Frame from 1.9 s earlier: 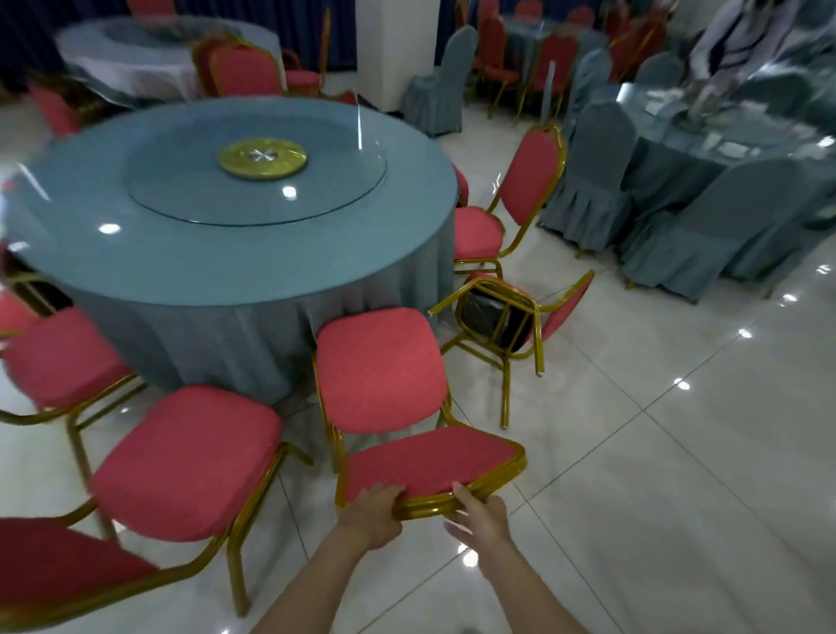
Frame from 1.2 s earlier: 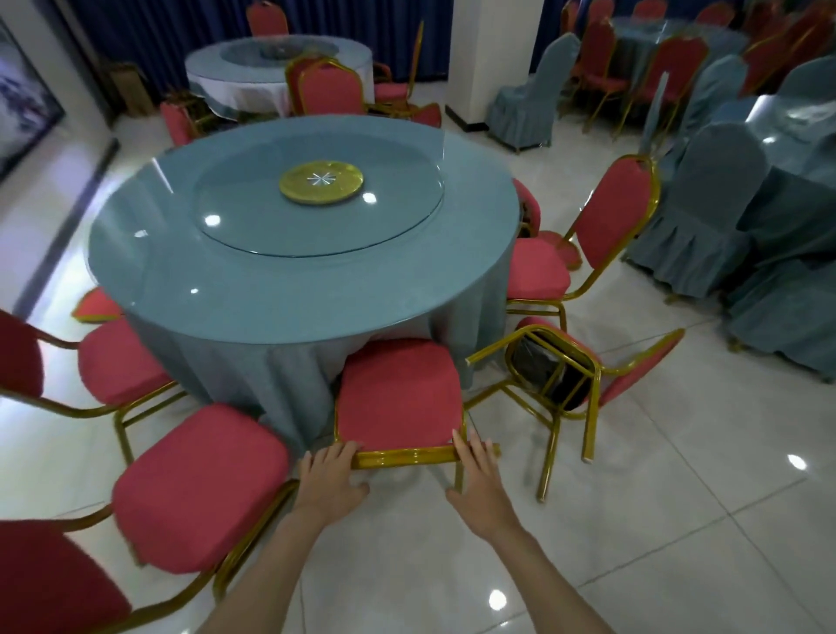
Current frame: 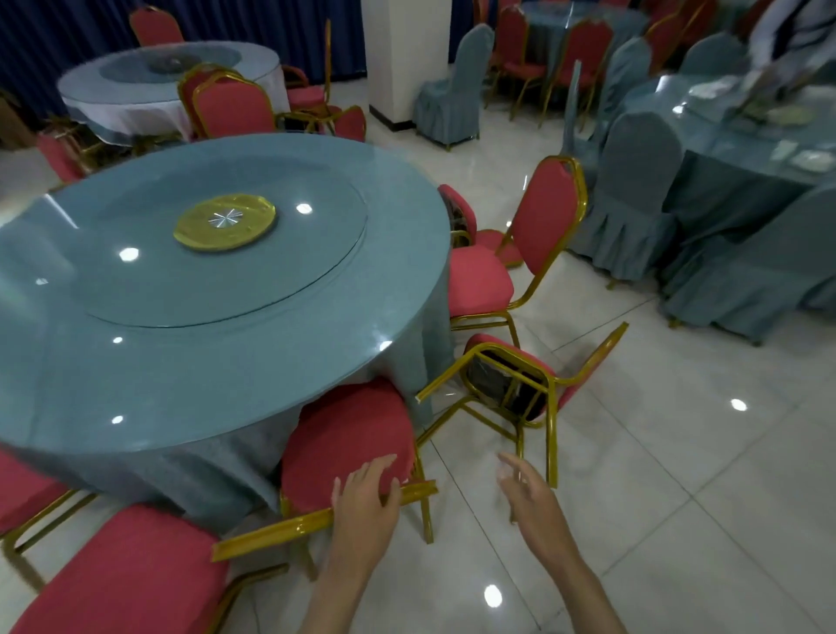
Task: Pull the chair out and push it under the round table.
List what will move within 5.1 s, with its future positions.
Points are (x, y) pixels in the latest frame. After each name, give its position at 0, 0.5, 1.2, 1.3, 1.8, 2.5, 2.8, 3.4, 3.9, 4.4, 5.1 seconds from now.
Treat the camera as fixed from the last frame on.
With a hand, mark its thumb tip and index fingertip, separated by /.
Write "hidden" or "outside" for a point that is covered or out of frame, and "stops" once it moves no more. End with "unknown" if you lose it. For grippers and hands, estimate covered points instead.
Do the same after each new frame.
left hand: (395, 480)/(397, 457) (597, 436)/(610, 428) (688, 321)/(697, 313) (690, 311)/(702, 302) (691, 274)/(705, 266) (684, 240)/(696, 232) (660, 237)/(670, 231) (667, 257)/(673, 246) (679, 301)/(677, 294) (658, 330)/(654, 326) (635, 329)/(623, 322)
right hand: (499, 471)/(494, 453) (696, 433)/(688, 424) (759, 319)/(748, 313) (763, 305)/(750, 299) (754, 280)/(745, 278) (715, 242)/(709, 241) (690, 228)/(683, 229) (682, 240)/(680, 242) (680, 269)/(679, 273) (654, 299)/(646, 304) (627, 321)/(619, 325)

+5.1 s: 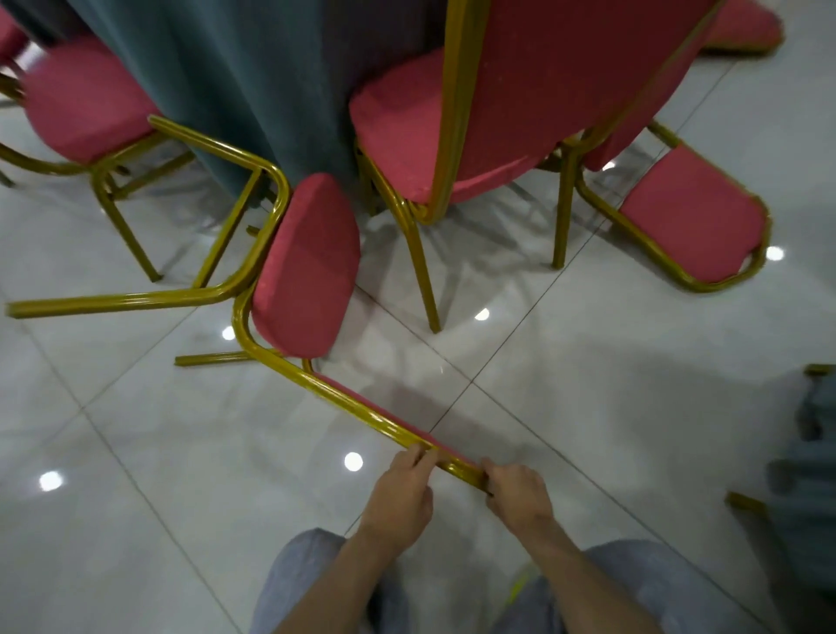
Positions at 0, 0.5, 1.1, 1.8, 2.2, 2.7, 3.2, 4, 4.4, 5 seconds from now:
red chair with gold frame: (298, 290) (293, 288) (262, 281) (180, 273) (166, 257) (126, 246) (78, 241) (84, 268) (100, 267) (100, 267)
left hand: (425, 486)/(445, 456) (408, 479)/(432, 447) (345, 526)/(366, 469) outside outside outside outside outside outside unknown
right hand: (498, 488)/(485, 469) (471, 504)/(462, 481) (462, 570)/(447, 520) outside outside outside outside outside outside unknown

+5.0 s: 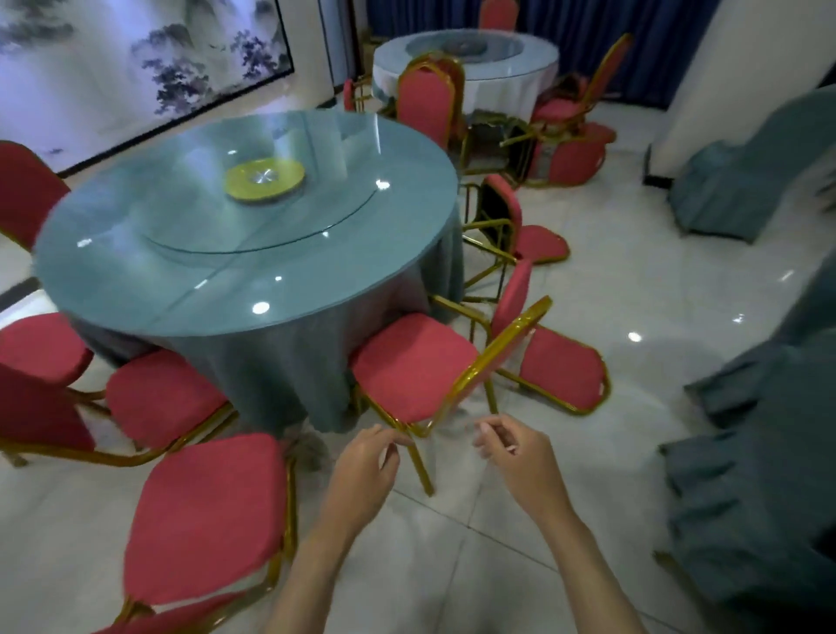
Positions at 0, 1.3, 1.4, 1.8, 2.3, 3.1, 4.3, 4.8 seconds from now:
red chair with gold frame: (542, 350) (542, 350) (542, 350) (542, 350) (542, 350) (542, 350) (524, 329) (546, 277)
left hand: (390, 454)/(409, 448) (655, 270)/(668, 270) (660, 263)/(674, 262) (656, 262)/(666, 261) (627, 297)/(635, 296) (594, 368)/(602, 365) (583, 368)/(598, 364) (616, 321)/(630, 317)
right hand: (486, 428)/(476, 433) (708, 286)/(699, 284) (717, 278)/(710, 276) (742, 262)/(737, 261) (685, 306)/(681, 309) (605, 385)/(610, 389) (612, 382)/(615, 384) (642, 319)/(649, 319)

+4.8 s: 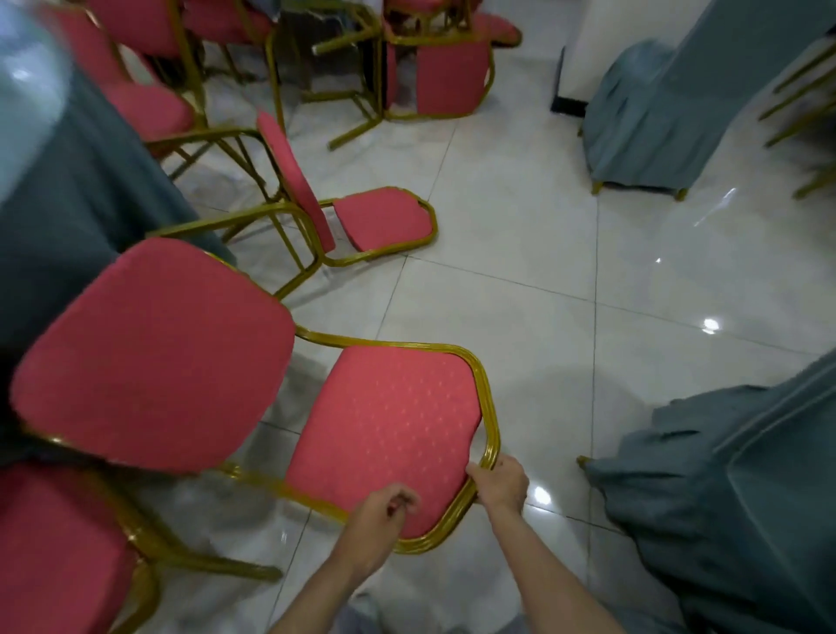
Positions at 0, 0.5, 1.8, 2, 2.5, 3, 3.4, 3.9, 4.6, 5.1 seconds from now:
red chair with gold frame: (261, 399) (249, 407) (109, 356) (126, 341) (179, 367) stops
left hand: (395, 512)/(418, 510) (400, 534)/(426, 534) (149, 296)/(112, 298) (197, 266)/(163, 261) (353, 102)/(352, 88) (372, 62)/(377, 52) (388, 29)/(392, 22) (422, 2)/(426, 2) (415, 106)/(420, 97) (406, 203)/(411, 194)
right hand: (467, 471)/(477, 478) (480, 457)/(507, 471) (210, 264)/(233, 265) (273, 228)/(289, 222) (417, 90)/(434, 79) (438, 67)/(449, 60) (453, 31)/(452, 37) (465, 7)/(464, 11) (453, 93)/(452, 96) (434, 199)/(439, 202)

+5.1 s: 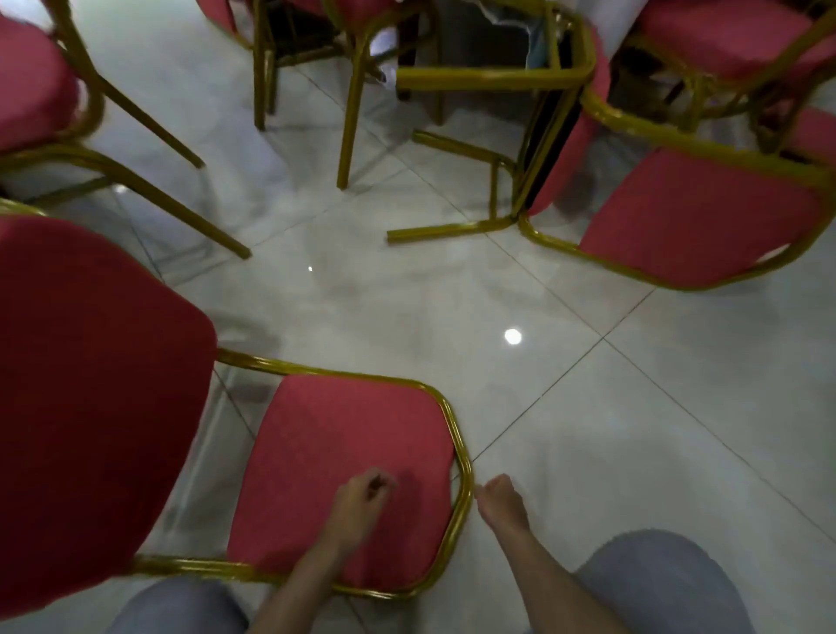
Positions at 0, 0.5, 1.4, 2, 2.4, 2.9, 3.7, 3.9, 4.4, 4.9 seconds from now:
red chair with gold frame: (209, 451) (215, 459) (51, 417) hidden hidden hidden (60, 470) (60, 470) (60, 470) hidden
left hand: (380, 491)/(396, 487) (366, 502)/(381, 501) (303, 532)/(326, 513) unknown
right hand: (472, 484)/(483, 488) (461, 474)/(469, 471) (535, 448)/(568, 425) unknown

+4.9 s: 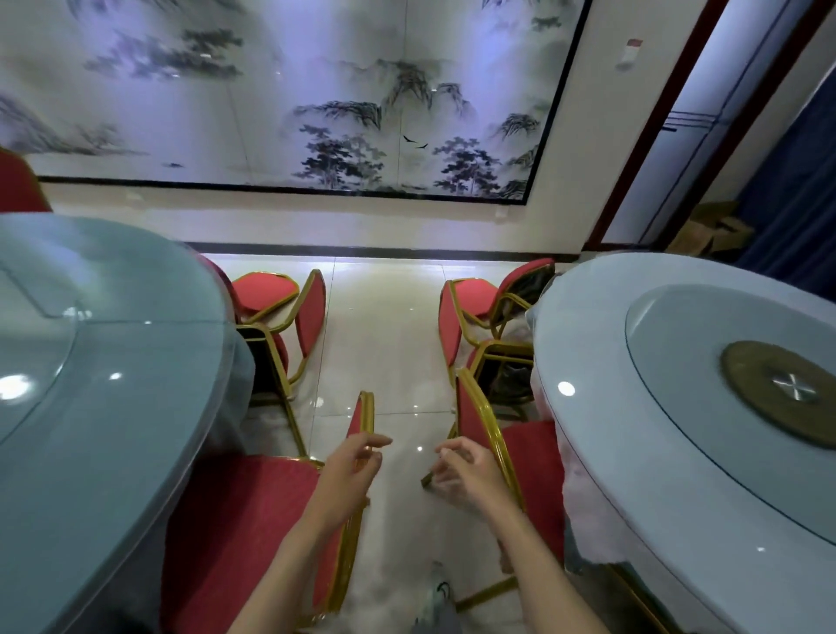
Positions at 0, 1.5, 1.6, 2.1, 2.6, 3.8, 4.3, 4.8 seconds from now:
left hand: (378, 451)/(390, 441) (494, 244)/(504, 243) (494, 237)/(505, 236) (464, 213)/(474, 211) (426, 180)/(433, 178) (311, 133)/(313, 130) (285, 157)/(287, 151) (288, 174)/(284, 170)
right hand: (445, 453)/(437, 455) (534, 290)/(528, 286) (542, 284)/(537, 279) (526, 239)/(521, 237) (472, 192)/(468, 191) (365, 133)/(361, 134) (305, 145)/(303, 147) (287, 160)/(286, 160)

